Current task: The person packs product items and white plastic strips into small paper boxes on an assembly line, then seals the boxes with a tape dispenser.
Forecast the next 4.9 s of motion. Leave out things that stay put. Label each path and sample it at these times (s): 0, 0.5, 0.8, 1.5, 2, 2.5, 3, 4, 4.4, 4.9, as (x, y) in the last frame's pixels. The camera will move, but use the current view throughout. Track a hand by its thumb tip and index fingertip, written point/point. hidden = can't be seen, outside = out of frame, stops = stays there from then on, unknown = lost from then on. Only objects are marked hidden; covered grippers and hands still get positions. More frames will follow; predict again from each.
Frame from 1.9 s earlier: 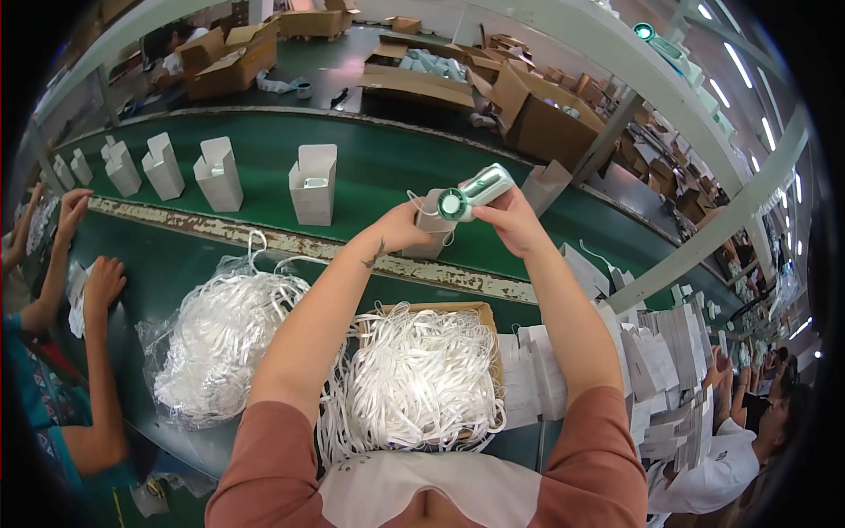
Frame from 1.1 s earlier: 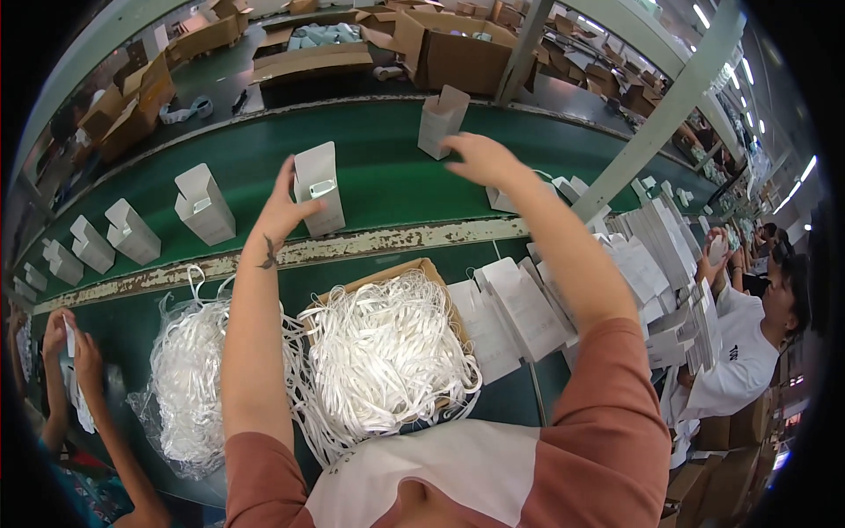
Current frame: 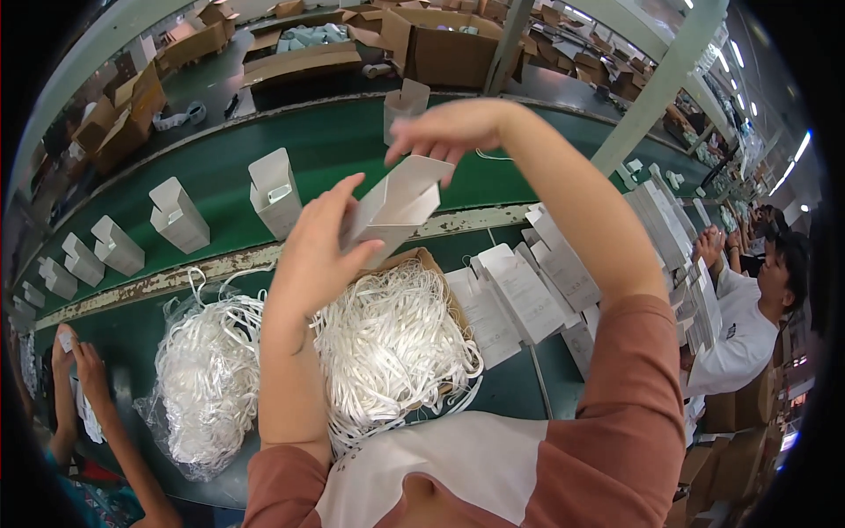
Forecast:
small white paper box: (393, 211) (375, 189) (347, 196) (307, 196) (269, 196) (438, 214) (564, 286) (549, 278) stops
small white paper box: (404, 108) (404, 108) (404, 108) (404, 108) (333, 143) (666, 330) (570, 459) (376, 304) (366, 276) (376, 267)
white lanyard strap: (492, 156) (475, 166) (455, 124) hidden hidden hidden hidden hidden hidden hidden
left hand: (371, 249)/(364, 187) (361, 249)/(342, 200) (365, 230)/(341, 197) (340, 214)/(312, 192) (304, 207)/(278, 188) (388, 197)/(370, 165) (540, 257)/(498, 216) (308, 308)/(262, 243) (302, 303)/(262, 245) (310, 294)/(270, 241)
right hand: (404, 142)/(408, 162) (498, 163)/(497, 163) (465, 109)/(455, 110) (364, 117)/(359, 119) (366, 142)/(361, 131) (638, 333)/(650, 288) (542, 428)/(546, 417) (409, 340)/(404, 324) (391, 344)/(394, 339) (457, 347)/(448, 328)

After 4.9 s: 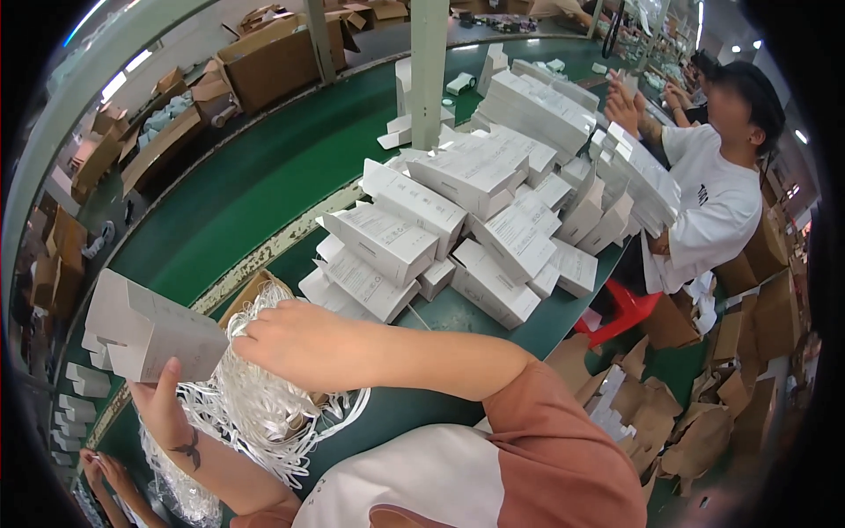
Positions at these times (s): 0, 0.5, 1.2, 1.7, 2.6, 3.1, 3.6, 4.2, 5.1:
small white paper box: (154, 333) (166, 327) (259, 310) (222, 319) (546, 127) hidden hidden hidden hidden
white lanyard strap: hidden (517, 231) (246, 255) hidden hidden hidden hidden hidden hidden
small white paper box: (400, 132) (400, 132) (400, 132) (400, 132) (400, 132) (400, 132) (352, 173) (192, 292) (198, 311)
left hand: (168, 362)/(139, 334) (183, 366)/(153, 335) (279, 355)/(241, 302) (251, 360)/(209, 310) (260, 379)/(221, 311) (240, 369)/(210, 312) (216, 354)/(190, 313) (208, 334)/(167, 289) (225, 338)/(194, 291)
right hand: (274, 362)/(257, 348) (525, 228)/(524, 222) (294, 234)/(286, 222) (270, 340)/(239, 329) (554, 119)/(550, 95) (446, 96)/(431, 89) (334, 167)/(336, 167) (234, 346)/(219, 331) (240, 291)/(225, 287)

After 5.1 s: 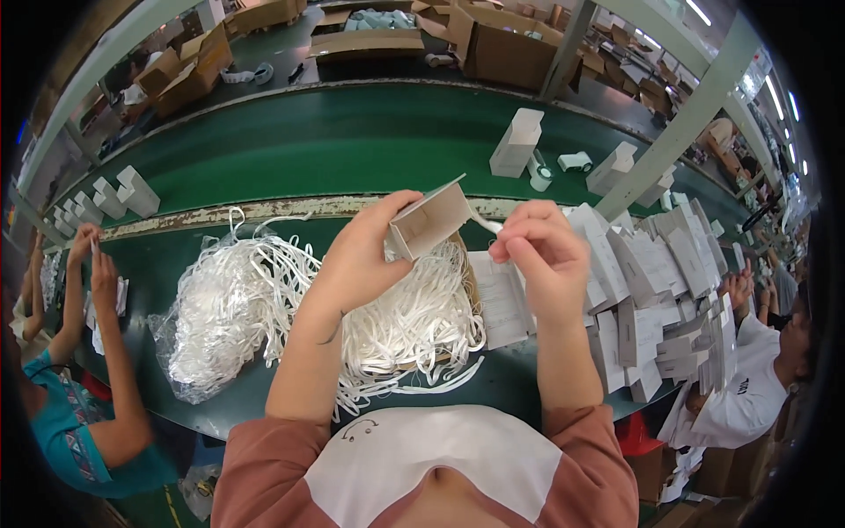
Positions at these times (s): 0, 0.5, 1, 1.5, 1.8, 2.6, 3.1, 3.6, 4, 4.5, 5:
small white paper box: (429, 220) (352, 189) (311, 162) (319, 173) (335, 204) (375, 129) (281, 133) stops
white lanyard strap: (483, 222) (385, 215) (369, 207) hidden hidden hidden hidden hidden hidden hidden hidden
mint green handheld fan: (539, 170) (539, 170) (525, 177) (522, 86) (419, 163) (359, 128) (329, 134) (305, 139) stops
small white paper box: (516, 143) (516, 143) (516, 143) (516, 143) (516, 143) (516, 143) (516, 143) (473, 138) (452, 156) (377, 131) (391, 139)
white lanyard strap: hidden hidden hidden hidden hidden hidden (418, 245) (474, 196) (453, 121) hidden hidden
mint green handheld fan: (574, 161) (574, 161) (574, 161) (574, 161) (574, 161) (574, 161) (574, 161) (574, 161) (526, 150) (495, 144) (432, 90)
left hand: (408, 256)/(413, 196) (396, 249)/(380, 189) (375, 237)/(354, 186) (384, 234)/(365, 184) (401, 242)/(382, 191) (348, 159)/(343, 133) (386, 132)/(369, 85) (422, 167)/(423, 135) (417, 195)/(423, 153) (378, 182)/(375, 149) (394, 180)/(381, 147)
right hand: (503, 242)/(498, 230) (461, 116)/(456, 98) (512, 166)/(528, 163) (514, 84)/(516, 51) (406, 155)/(437, 113) (443, 269)/(432, 260) (429, 269)/(430, 267) (526, 190)/(522, 198) (480, 105)/(475, 102) (470, 151)/(458, 139) (430, 82)/(456, 68)

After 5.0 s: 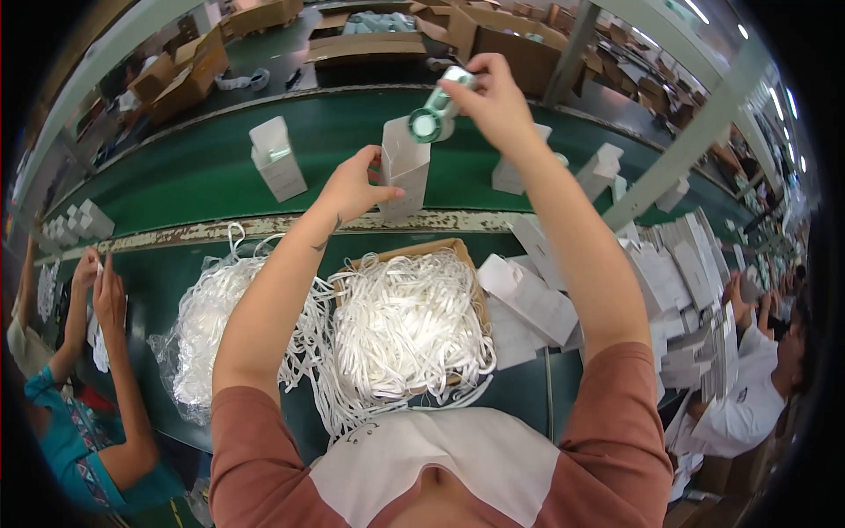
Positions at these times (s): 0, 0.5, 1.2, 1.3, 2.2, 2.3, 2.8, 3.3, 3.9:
small white paper box: (404, 168) (444, 164) (396, 156) (286, 160) stops
mint green handheld fan: (441, 104) (428, 145) (399, 153) (390, 151) stops
small white paper box: (515, 166) (515, 166) (515, 166) (515, 166) (489, 174) (480, 175) (444, 178) (408, 163) (388, 169)
white lanyard strap: hidden hidden (417, 300) (437, 287) (537, 130) (512, 120) (464, 111) (396, 147) hidden
mint green handheld fan: (621, 193) (621, 193) (621, 193) (621, 193) (621, 193) (621, 193) (621, 193) (621, 193) (436, 131)
left hand: (399, 196)/(384, 159) (389, 182)/(384, 145) (368, 148)/(358, 138) (361, 144)/(352, 127) (467, 198)/(466, 162) (463, 200)/(460, 164) (436, 203)/(430, 170) (407, 188)/(399, 157) (386, 189)/(375, 158)
right hand: (436, 92)/(463, 76) (420, 265)/(413, 247) (440, 310)/(431, 299) (456, 300)/(446, 289) (558, 136)/(546, 117) (531, 124)/(517, 105) (481, 101)/(469, 84) (471, 135)/(450, 121) (469, 140)/(455, 113)

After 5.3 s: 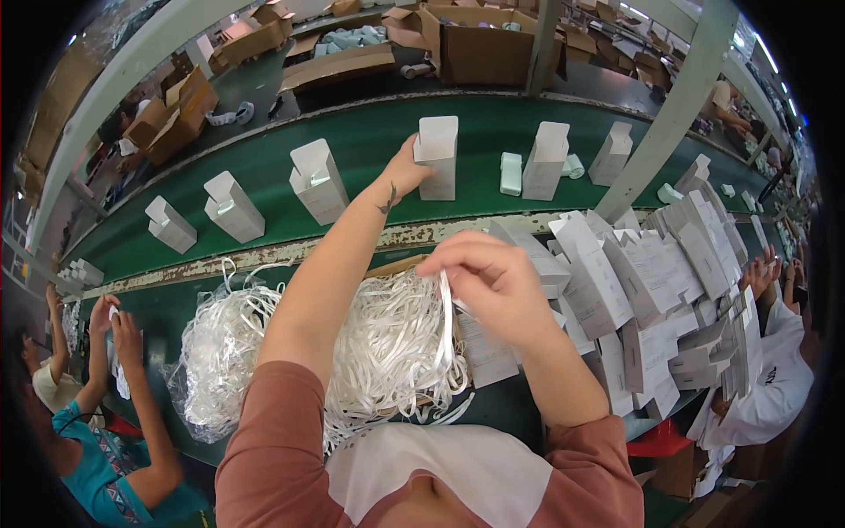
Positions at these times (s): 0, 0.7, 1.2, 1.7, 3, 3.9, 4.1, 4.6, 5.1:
small white paper box: (437, 158) (470, 231) (385, 177) (385, 183) (419, 181) (331, 176) (295, 182) stops
white lanyard strap: (445, 317) (488, 208) (399, 154) (390, 156) hidden hidden hidden hidden hidden
mint green handheld fan: (511, 173) (511, 173) (481, 165) (471, 162) hidden (331, 173) (319, 175) (292, 180) (292, 180)
small white paper box: (545, 161) (545, 161) (545, 161) (545, 161) (545, 161) (545, 161) (545, 161) (424, 171) (439, 207)
white lanyard strap: hidden hidden hidden hidden hidden hidden (394, 294) (412, 247) (470, 177)
left hand: (437, 168)/(420, 134) (458, 266)/(459, 209) (374, 203)/(365, 165) (366, 206)/(357, 174) (397, 216)/(383, 179) (319, 175)/(309, 154) (341, 158)/(323, 124) (420, 189)/(411, 155) (418, 236)/(420, 183)
right hand: (444, 282)/(421, 270) (511, 201)/(523, 197) (463, 173)/(454, 170) (466, 188)/(453, 185) (386, 193)/(396, 175) (391, 332)/(393, 324) (408, 314)/(401, 306) (465, 250)/(446, 241) (503, 207)/(501, 193)

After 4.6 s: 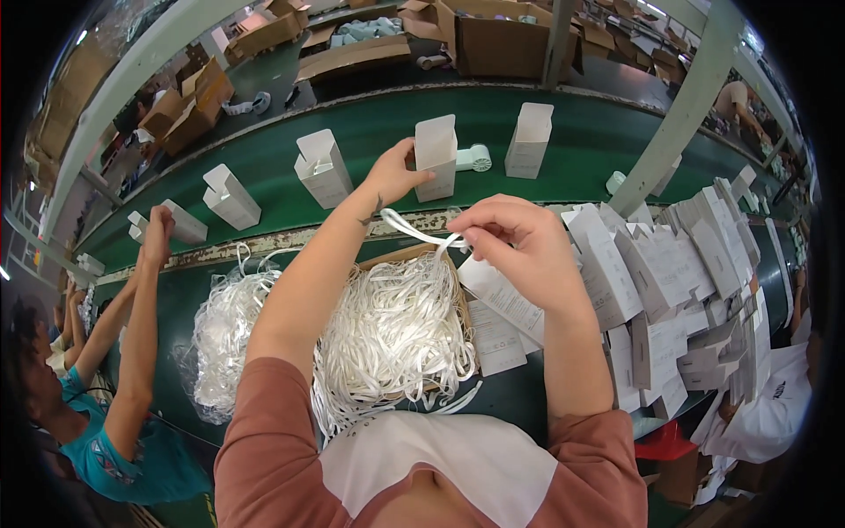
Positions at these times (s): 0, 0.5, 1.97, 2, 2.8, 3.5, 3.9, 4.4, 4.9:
small white paper box: (434, 158) (442, 187) (362, 176) (364, 178) (339, 181) (273, 187) stops
white lanyard strap: (420, 231) (477, 164) hidden hidden hidden hidden hidden hidden hidden
mint green handheld fan: (473, 158) hidden (364, 146) (360, 148) (334, 172) (269, 188) stops
small white paper box: (528, 140) (528, 140) (528, 140) (528, 140) (528, 140) (528, 140) (396, 153) (399, 158) (382, 164)
white lanyard strap: hidden (466, 237) (424, 228) (424, 228) (424, 228) (432, 240) (415, 115) hidden hidden
mint green handheld fan: (617, 182) (617, 182) (617, 182) (617, 182) (617, 182) (617, 182) (617, 182) (617, 182) (500, 178)
left hand: (432, 178)/(423, 145) (427, 223)/(431, 171) (361, 188)/(356, 159) (363, 191)/(359, 161) (353, 198)/(349, 162) (404, 142)/(385, 110) (417, 164)/(408, 131) (402, 180)/(397, 150) (401, 184)/(392, 153)
right hand: (473, 236)/(453, 226) (510, 193)/(507, 180) (408, 150)/(389, 128) (407, 152)/(387, 130) (378, 171)/(380, 162) (462, 233)/(459, 229) (439, 124)/(433, 121) (458, 133)/(456, 132) (508, 186)/(510, 170)

